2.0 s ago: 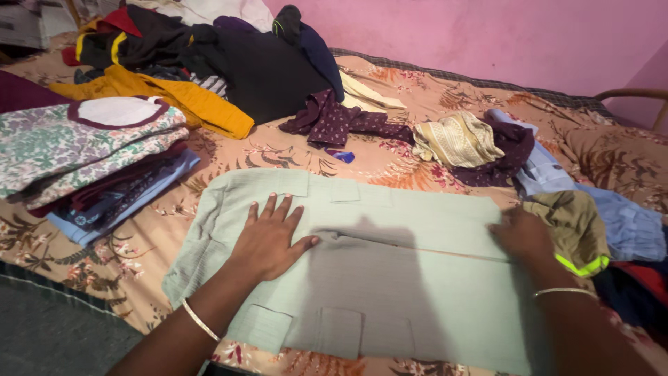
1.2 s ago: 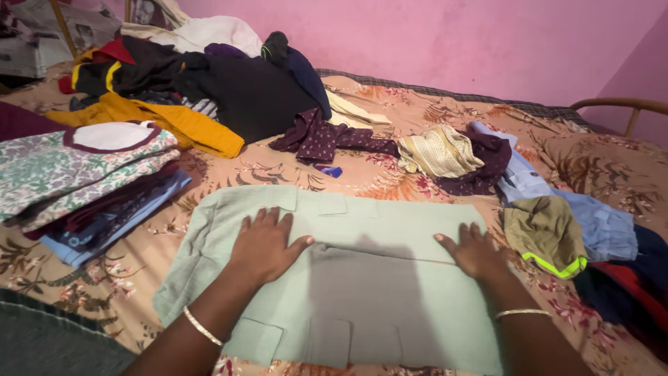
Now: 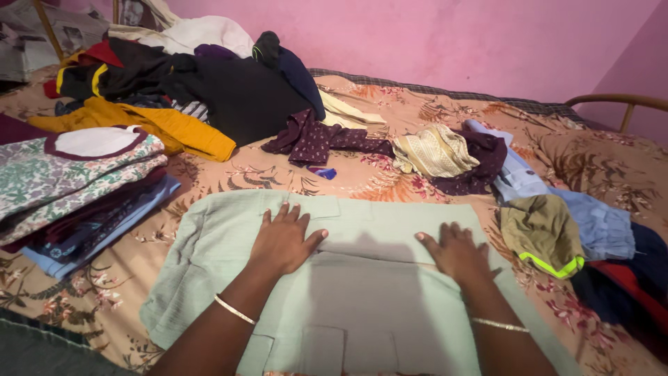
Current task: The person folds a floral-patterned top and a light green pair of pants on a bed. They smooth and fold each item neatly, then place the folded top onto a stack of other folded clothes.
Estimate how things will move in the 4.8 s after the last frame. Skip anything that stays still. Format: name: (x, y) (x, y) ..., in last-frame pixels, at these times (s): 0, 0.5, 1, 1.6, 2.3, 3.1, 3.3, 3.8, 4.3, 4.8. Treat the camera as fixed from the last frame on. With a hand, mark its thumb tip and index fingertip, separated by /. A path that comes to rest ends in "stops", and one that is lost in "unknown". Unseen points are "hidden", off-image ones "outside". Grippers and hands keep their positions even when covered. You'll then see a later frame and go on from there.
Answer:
left hand: (325, 232)/(307, 214) (316, 264)/(321, 251) (314, 266)/(313, 246) (312, 269)/(316, 255) (317, 260)/(314, 252) (317, 268)/(310, 251) (317, 268)/(309, 254) (312, 265)/(310, 255) (315, 258)/(311, 247) (308, 240)/(302, 228)
right hand: (420, 236)/(444, 227) (383, 288)/(397, 250) (456, 275)/(476, 253) (455, 273)/(477, 253) (311, 290)/(336, 246) (456, 276)/(483, 253) (458, 276)/(488, 257) (380, 279)/(393, 247) (505, 280)/(490, 263) (510, 266)/(504, 251)

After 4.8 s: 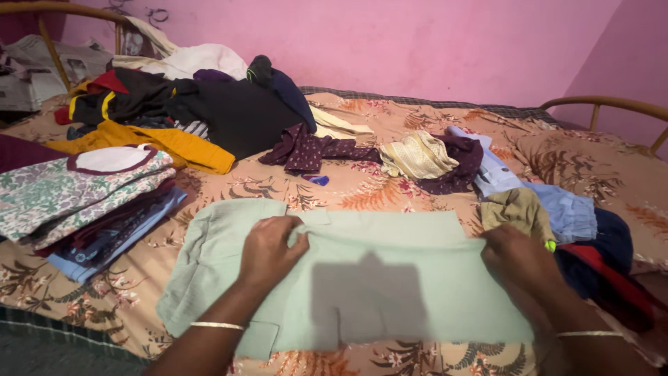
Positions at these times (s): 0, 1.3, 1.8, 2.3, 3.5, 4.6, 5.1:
light green cargo pants: (344, 274) (364, 213) (369, 267) (360, 262) (357, 264) (347, 249) (351, 262)
left hand: (303, 233)/(297, 223) (291, 224)/(294, 217) (294, 288)/(303, 270) (243, 258)/(230, 242) (235, 226)/(226, 205) (210, 146)/(222, 161) (211, 222)/(202, 241)
right hand: (491, 251)/(486, 237) (514, 221)/(519, 208) (510, 308)/(507, 292) (407, 256)/(422, 237) stops

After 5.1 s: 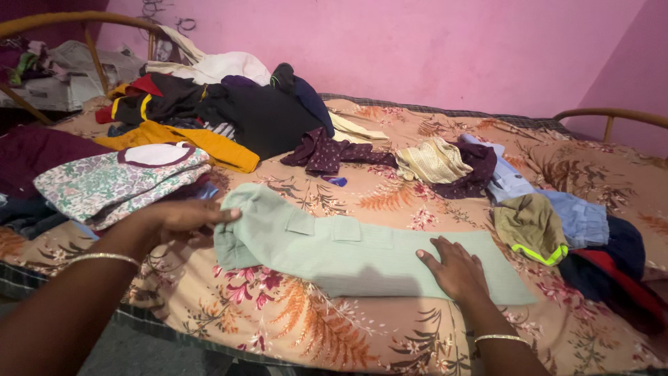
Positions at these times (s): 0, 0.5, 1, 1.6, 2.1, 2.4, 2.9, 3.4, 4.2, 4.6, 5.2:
left hand: (238, 216)/(227, 235) (232, 213)/(230, 225) (218, 239)/(212, 228) (233, 211)/(231, 225) (239, 217)/(233, 218) (238, 220)/(230, 217) (309, 251)/(300, 237) (343, 297)/(338, 242) (288, 231)/(294, 226) (284, 238)/(291, 215) (305, 247)/(288, 208)
right hand: (419, 254)/(435, 240) (419, 255)/(434, 240) (418, 255)/(434, 239) (417, 256)/(433, 240) (419, 257)/(435, 241) (417, 257)/(433, 241) (396, 257)/(418, 236) (358, 265)/(387, 232) (364, 261)/(388, 229) (337, 265)/(360, 230) (409, 259)/(437, 238)

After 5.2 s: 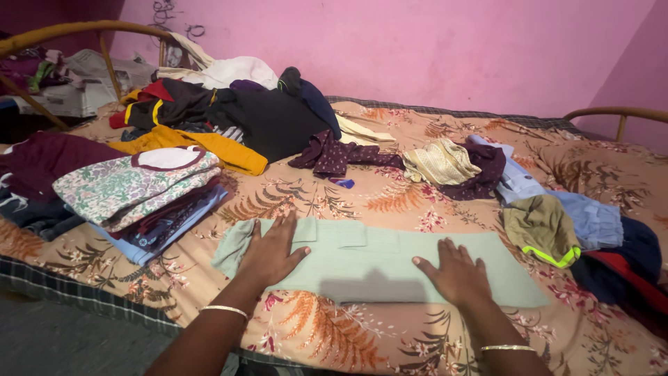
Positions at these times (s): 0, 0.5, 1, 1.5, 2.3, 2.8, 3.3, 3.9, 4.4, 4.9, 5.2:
left hand: (308, 248)/(291, 210) (304, 249)/(296, 220) (259, 221)/(245, 196) (240, 229)/(229, 228) (292, 245)/(279, 221) (281, 235)/(265, 216) (263, 231)/(251, 221) stops
right hand: (413, 260)/(442, 238) (288, 259)/(308, 222) (363, 253)/(385, 223) (470, 263)/(496, 246) (433, 246)/(452, 232) (487, 243)/(495, 228) (487, 230)/(494, 221) (345, 259)/(367, 227) (407, 247)/(428, 226) (448, 247)/(466, 227) (445, 245)/(464, 228)

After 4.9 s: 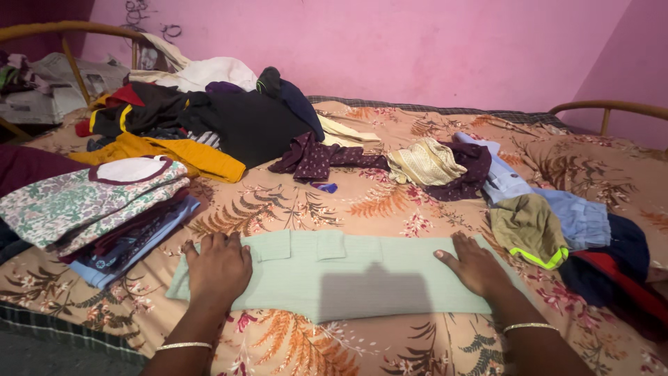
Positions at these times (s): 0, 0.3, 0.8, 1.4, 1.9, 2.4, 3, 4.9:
left hand: (245, 249)/(231, 235) (244, 249)/(232, 234) (324, 274)/(303, 239) (324, 274)/(303, 241) (342, 276)/(320, 237) (348, 285)/(330, 243) (340, 286)/(326, 244) (320, 242)/(323, 225)
right hand: (440, 255)/(458, 233) (437, 253)/(456, 234) (349, 285)/(368, 244) (436, 264)/(455, 243) (377, 268)/(397, 236) (361, 280)/(385, 243) (458, 279)/(483, 258) (373, 235)/(377, 215)

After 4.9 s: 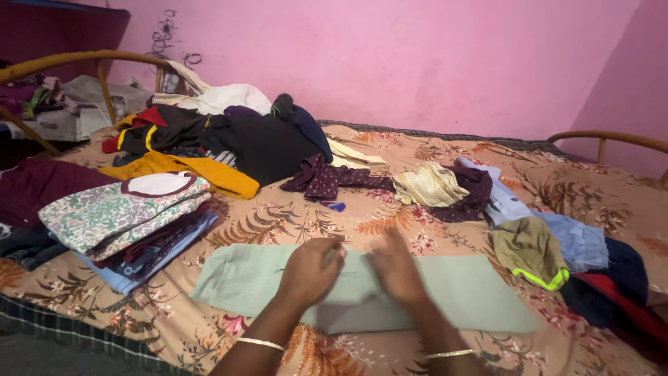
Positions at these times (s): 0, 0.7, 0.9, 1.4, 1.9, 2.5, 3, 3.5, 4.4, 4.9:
light green cargo pants: (360, 290) (360, 290) (360, 290) (360, 290) (360, 290) (369, 291) (375, 291) (414, 290) stops
left hand: (332, 255)/(334, 240) (329, 275)/(317, 250) (330, 275)/(317, 251) (329, 275)/(317, 249) (284, 262)/(277, 244) (235, 261)/(197, 237) (247, 245)/(220, 221) (369, 254)/(357, 224) (382, 289)/(372, 258) (385, 307)/(374, 267)
right hand: (381, 250)/(385, 232) (360, 272)/(384, 244) (392, 269)/(413, 248) (453, 269)/(472, 253) (457, 277)/(473, 258) (354, 276)/(371, 243) (343, 277)/(358, 253) (411, 246)/(396, 256) (386, 262)/(395, 239) (358, 274)/(379, 245)

